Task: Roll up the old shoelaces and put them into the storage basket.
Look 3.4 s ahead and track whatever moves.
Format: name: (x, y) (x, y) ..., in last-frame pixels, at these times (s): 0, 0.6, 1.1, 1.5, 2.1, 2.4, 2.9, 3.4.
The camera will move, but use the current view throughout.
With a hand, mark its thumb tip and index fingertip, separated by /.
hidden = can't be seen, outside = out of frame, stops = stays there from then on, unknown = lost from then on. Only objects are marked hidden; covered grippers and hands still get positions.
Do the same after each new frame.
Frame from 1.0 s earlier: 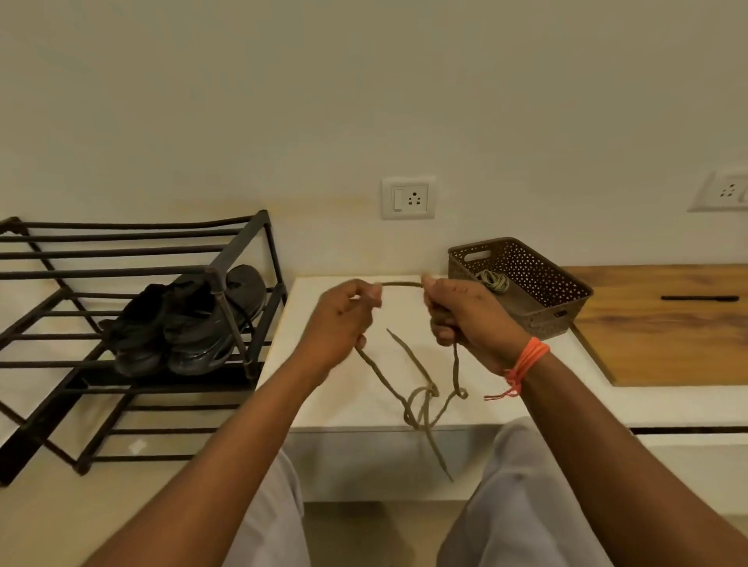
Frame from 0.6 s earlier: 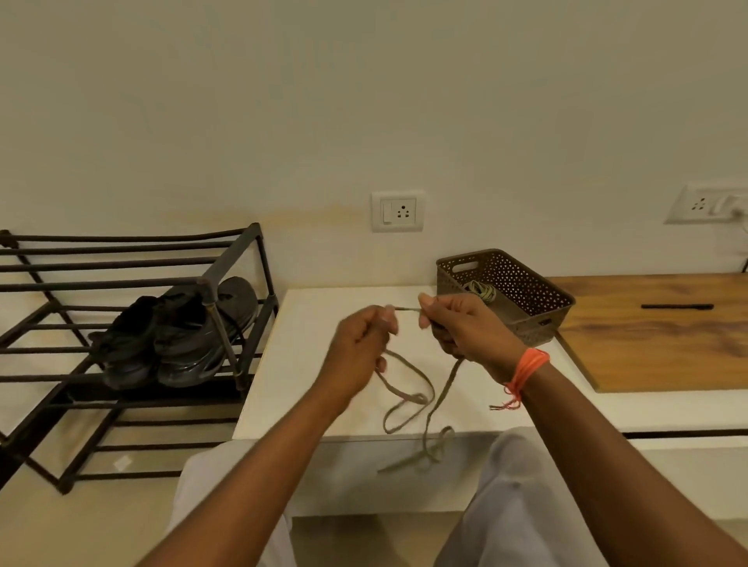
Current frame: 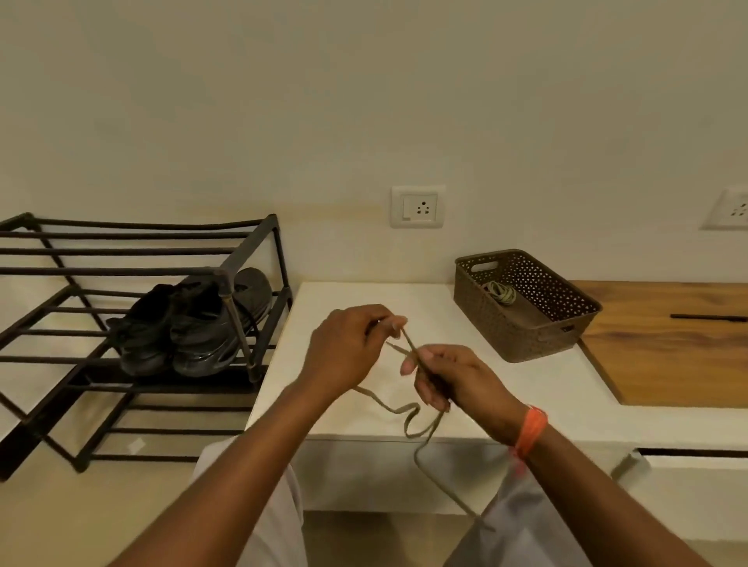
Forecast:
olive green shoelace: (415, 409) (440, 348) (446, 331) (463, 401) (486, 333) (487, 368) (471, 413) (471, 374)
left hand: (403, 308)/(398, 329) (445, 369)/(460, 410) (428, 357)/(488, 377) (452, 373)/(447, 406) (438, 356)/(460, 385) (447, 343)/(482, 338) (467, 383)/(453, 390) (470, 371)/(470, 392)
right hand: (419, 352)/(404, 380) (442, 273)/(442, 312) (438, 275)/(432, 321) (448, 332)/(428, 412) (473, 330)/(454, 352) (472, 322)/(456, 345) (456, 352)/(457, 441) (447, 351)/(482, 397)

